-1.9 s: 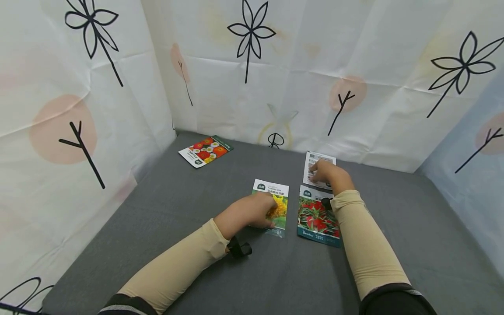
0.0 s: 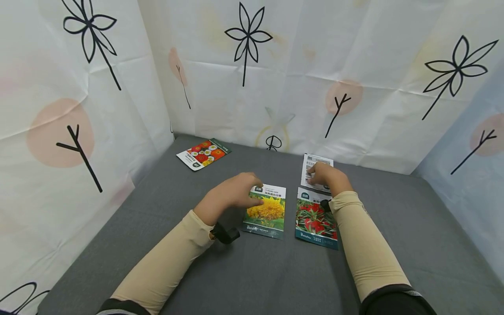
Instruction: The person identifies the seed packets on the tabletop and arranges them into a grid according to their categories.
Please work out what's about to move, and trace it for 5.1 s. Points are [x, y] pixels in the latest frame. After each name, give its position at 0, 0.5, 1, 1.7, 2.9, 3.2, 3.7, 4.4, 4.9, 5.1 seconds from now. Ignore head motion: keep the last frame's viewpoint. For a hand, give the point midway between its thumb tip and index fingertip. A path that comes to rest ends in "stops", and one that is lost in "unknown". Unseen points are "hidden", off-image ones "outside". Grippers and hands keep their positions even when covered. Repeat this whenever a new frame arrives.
left hand: [262, 196] [225, 167] [214, 163] [209, 158] [204, 159] [203, 159] [203, 162] stops

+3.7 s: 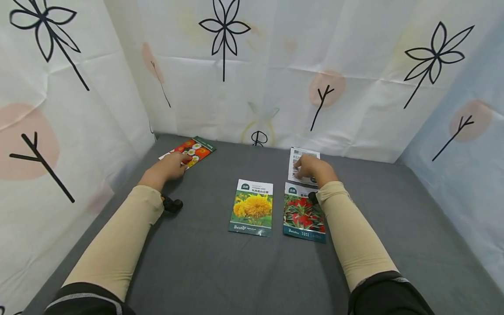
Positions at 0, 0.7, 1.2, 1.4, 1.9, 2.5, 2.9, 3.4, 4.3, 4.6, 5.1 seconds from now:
seed packet with mixed orange, red and white flowers: [188, 153] [188, 154] [188, 155] [189, 155] [189, 157] [189, 157] [189, 157] [189, 157] [194, 158] [196, 158] [200, 158]
left hand: [187, 163] [186, 164] [188, 164] [188, 164] [188, 165] [189, 166] [189, 166] [190, 167] [195, 167] [197, 167] [201, 167]

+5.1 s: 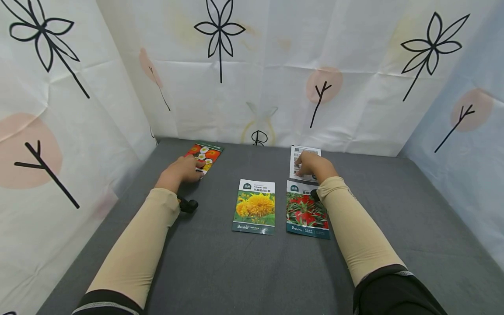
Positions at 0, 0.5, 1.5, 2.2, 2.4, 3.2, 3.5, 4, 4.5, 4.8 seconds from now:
seed packet with mixed orange, red and white flowers: [201, 159] [204, 160] [209, 159] [212, 158] [213, 157] [216, 158] [217, 157] [218, 158] stops
left hand: [202, 169] [206, 169] [210, 169] [214, 168] [215, 168] [217, 169] [218, 169] [220, 168] [223, 168] [224, 168]

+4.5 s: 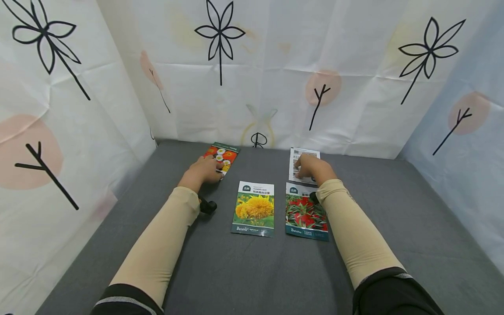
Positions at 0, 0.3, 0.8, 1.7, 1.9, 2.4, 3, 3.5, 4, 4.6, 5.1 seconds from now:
left hand: [222, 170] [223, 170] [224, 171] [227, 170] [228, 170] [230, 170] [230, 170] [231, 171] [233, 170] stops

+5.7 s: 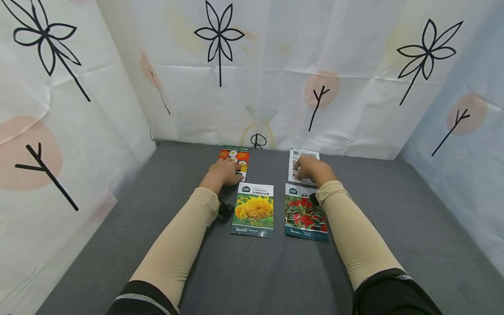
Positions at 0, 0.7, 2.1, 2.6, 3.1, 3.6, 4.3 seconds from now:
seed packet with mixed orange, red and white flowers: [233, 164] [236, 164] [248, 163] [253, 163] [259, 164] stops
left hand: [241, 172] [245, 172] [257, 173] [263, 173] [268, 173] stops

